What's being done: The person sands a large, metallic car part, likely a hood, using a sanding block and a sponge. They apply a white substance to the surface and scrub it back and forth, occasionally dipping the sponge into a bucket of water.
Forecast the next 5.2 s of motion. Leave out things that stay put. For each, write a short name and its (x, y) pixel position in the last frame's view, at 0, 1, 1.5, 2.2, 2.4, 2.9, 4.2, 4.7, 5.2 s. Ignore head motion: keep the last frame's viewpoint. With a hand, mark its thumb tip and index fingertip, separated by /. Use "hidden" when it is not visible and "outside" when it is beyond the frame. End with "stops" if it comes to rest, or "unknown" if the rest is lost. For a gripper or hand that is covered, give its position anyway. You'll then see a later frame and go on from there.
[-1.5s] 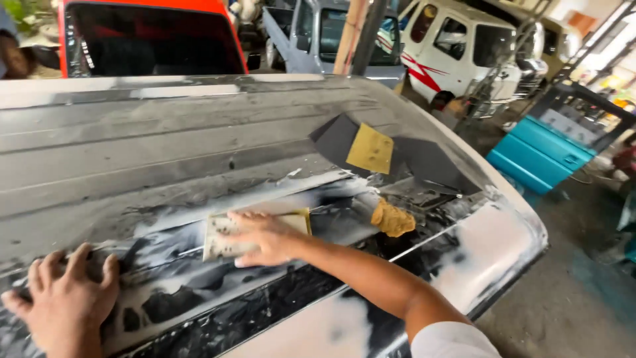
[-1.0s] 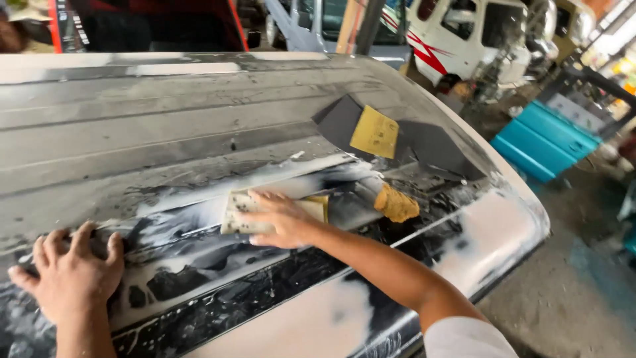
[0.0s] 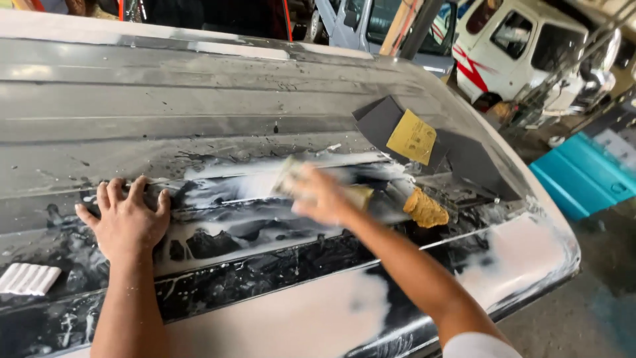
sanding block with yellow sandpaper: (320, 188) (294, 179) (333, 177) (305, 182) (335, 181) (319, 184) (310, 173) (328, 172) (301, 180)
right hand: (291, 188)/(291, 182) (274, 203)/(262, 176) (299, 196)/(287, 171) (290, 209)/(280, 180) (307, 203)/(299, 174) (301, 210)/(287, 180) (285, 197)/(276, 170) (294, 194)/(286, 163) (283, 205)/(271, 174)

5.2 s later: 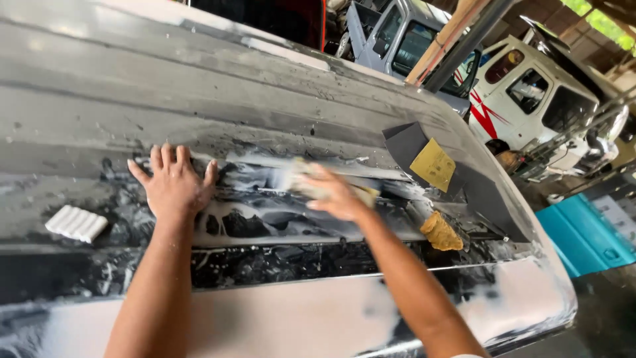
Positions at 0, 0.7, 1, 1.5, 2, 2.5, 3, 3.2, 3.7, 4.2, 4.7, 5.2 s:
sanding block with yellow sandpaper: (331, 187) (344, 186) (330, 189) (368, 194) (286, 186) (357, 184) (343, 178) (345, 178) (351, 179) (364, 179) (369, 187) (335, 185)
left hand: (212, 166)/(187, 161) (216, 162)/(185, 157) (214, 160)/(182, 154) (213, 163)/(186, 158) (214, 162)/(177, 152) stops
right hand: (309, 207)/(303, 176) (315, 201)/(304, 174) (309, 206)/(299, 178) (333, 204)/(332, 179) (274, 204)/(262, 174) (331, 187)/(315, 166) (312, 192)/(308, 168) (313, 194)/(308, 169) (321, 191)/(315, 172) (333, 190)/(331, 168) (339, 191)/(337, 171) (314, 190)/(296, 179)

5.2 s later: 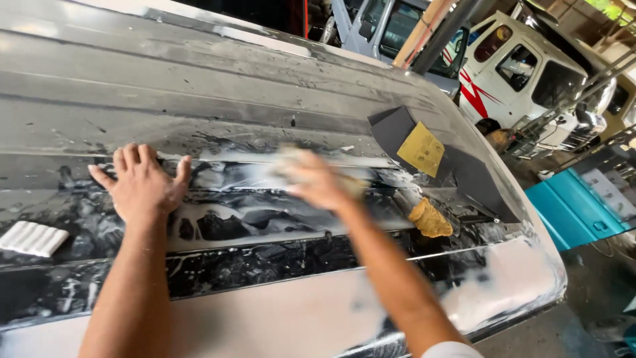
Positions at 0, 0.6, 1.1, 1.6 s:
sanding block with yellow sandpaper: (318, 175) (288, 177) (352, 175) (371, 179)
right hand: (297, 182)/(277, 172) (270, 199)/(258, 172) (323, 187)/(315, 160) (339, 184)/(326, 159)

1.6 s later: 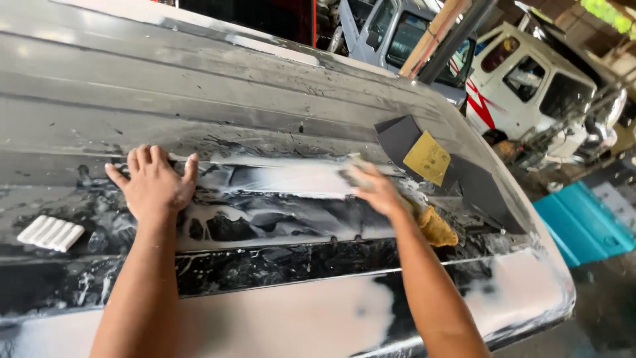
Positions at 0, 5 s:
sanding block with yellow sandpaper: (378, 186) (484, 353)
left hand: (195, 153)/(159, 155) (388, 235)/(396, 213)
right hand: (345, 190)/(334, 165) (532, 338)/(520, 344)

